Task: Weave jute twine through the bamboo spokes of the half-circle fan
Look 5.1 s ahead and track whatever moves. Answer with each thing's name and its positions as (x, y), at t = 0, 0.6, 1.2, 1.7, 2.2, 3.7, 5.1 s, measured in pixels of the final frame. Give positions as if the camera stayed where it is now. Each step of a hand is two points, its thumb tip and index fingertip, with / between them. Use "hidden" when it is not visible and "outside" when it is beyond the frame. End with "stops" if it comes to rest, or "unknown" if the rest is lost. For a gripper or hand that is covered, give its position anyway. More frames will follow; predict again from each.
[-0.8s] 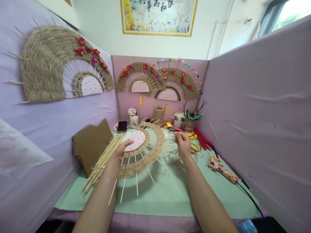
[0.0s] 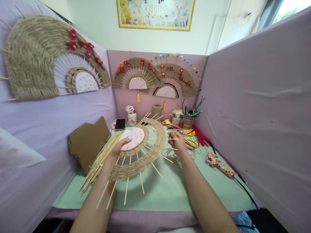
half-circle fan with bamboo spokes and partial jute weave: (142, 146) (142, 149) (144, 152) (144, 150) (143, 148) (153, 163) (134, 124)
loose jute twine: (177, 157) (176, 155) (178, 156) (178, 157) (177, 154) (184, 157) (183, 154)
right hand: (170, 132)/(170, 134) (179, 129)/(178, 130) (176, 132)/(175, 134) (170, 133)/(171, 136) (176, 131)/(174, 131) (170, 136)/(171, 136) (156, 146)/(154, 148)

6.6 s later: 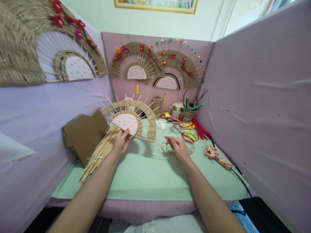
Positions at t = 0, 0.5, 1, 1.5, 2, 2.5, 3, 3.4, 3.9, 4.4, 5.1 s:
half-circle fan with bamboo spokes and partial jute weave: (132, 114) (132, 113) (131, 112) (132, 112) (145, 122) (149, 134) (147, 135) (146, 134) (144, 134) (146, 134) (149, 133)
left hand: (129, 129)/(128, 127) (130, 129)/(128, 126) (133, 130)/(130, 127) (134, 129)/(132, 126) (141, 132)/(140, 129) (142, 138)/(142, 137) (157, 149)/(160, 147) (154, 148)/(156, 144) (153, 146)/(153, 143) (155, 149)/(154, 145) (156, 153)/(159, 147)
right hand: (171, 138)/(165, 138) (169, 147)/(166, 145) (167, 147)/(165, 145) (164, 149)/(160, 147) (169, 145)/(166, 149) (166, 146)/(165, 150) (162, 150)/(161, 152) (165, 151)/(165, 153) (171, 155)/(170, 157) (172, 150)/(172, 153) (174, 149)/(175, 151)

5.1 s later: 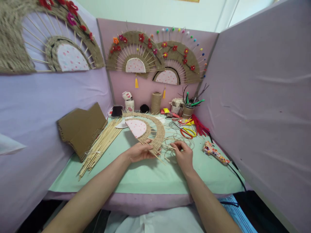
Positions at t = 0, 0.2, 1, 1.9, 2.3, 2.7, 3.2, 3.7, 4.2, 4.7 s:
half-circle fan with bamboo spokes and partial jute weave: (147, 128) (150, 129) (152, 135) (149, 134) (151, 133) (152, 134) (148, 134) (149, 136) stops
loose jute twine: (174, 145) (173, 146) (180, 143) (179, 143) (179, 144) (176, 147) (172, 151) stops
left hand: (154, 148)/(157, 142) (154, 151)/(158, 146) (154, 151)/(159, 149) (137, 130)/(147, 133) (141, 132)/(146, 132) (142, 133)/(147, 132) (139, 132)/(144, 133) stops
right hand: (172, 144)/(174, 146) (175, 143)/(175, 144) (169, 144)/(167, 143) (168, 146)/(165, 146) (171, 144)/(170, 146) (173, 144)/(172, 146) (176, 143)/(176, 143) (174, 144)/(173, 145) (174, 144)/(175, 147) (176, 143)/(174, 144)

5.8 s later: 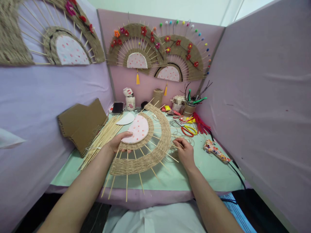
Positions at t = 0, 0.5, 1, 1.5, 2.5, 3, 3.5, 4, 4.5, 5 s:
half-circle fan with bamboo spokes and partial jute weave: (147, 140) (150, 142) (149, 142) (149, 143) (151, 148) (147, 137) (136, 129) (124, 123) (121, 111) (127, 93)
loose jute twine: (173, 146) (178, 144) (176, 145) (179, 147) (180, 147) (179, 145) (166, 144) (166, 144) (165, 145) (167, 143)
left hand: (132, 135)/(140, 139) (134, 137)/(141, 144) (133, 136)/(139, 144) (134, 138)/(136, 148) (134, 142)/(139, 152) (129, 138)/(136, 135) (128, 126)/(134, 128) (124, 129)/(125, 126) (129, 126)/(132, 126) (122, 106)/(122, 105)
right hand: (174, 141)/(175, 143) (175, 141)/(173, 144) (181, 139)/(179, 138) (187, 138)/(186, 138) (182, 137)/(181, 139) (167, 117)/(167, 121) (153, 98)/(154, 101) (152, 98)/(155, 100) (151, 101)/(151, 105) (154, 103)/(150, 103)

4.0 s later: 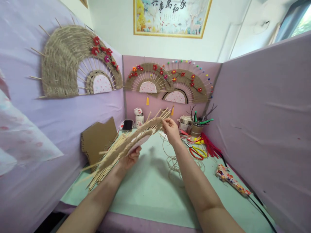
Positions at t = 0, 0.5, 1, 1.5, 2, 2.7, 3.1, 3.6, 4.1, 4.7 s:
half-circle fan with bamboo spokes and partial jute weave: (135, 140) (133, 130) (140, 114) (141, 124) (147, 131) (150, 132) (157, 135) (157, 135) (157, 133) (151, 129)
loose jute twine: (175, 166) (174, 167) (176, 165) (177, 166) (178, 165) (187, 166) (194, 167) (195, 167) (195, 167) (178, 166)
left hand: (135, 146)/(136, 144) (139, 144)/(142, 145) (135, 126)/(134, 125) (132, 128)/(133, 128) (136, 132)/(138, 131) (139, 132)/(140, 132) (149, 136)/(148, 133) (150, 137)/(148, 133) (156, 142)/(156, 139) (151, 139)/(149, 134)
right hand: (162, 120)/(164, 121) (161, 122)/(161, 125) (163, 124)/(160, 123) (169, 131)/(166, 130) (177, 145)/(171, 145) (170, 155)/(169, 152) (173, 154)/(170, 153) (173, 155)/(171, 151) (174, 154)/(172, 152) (180, 152)/(179, 150)

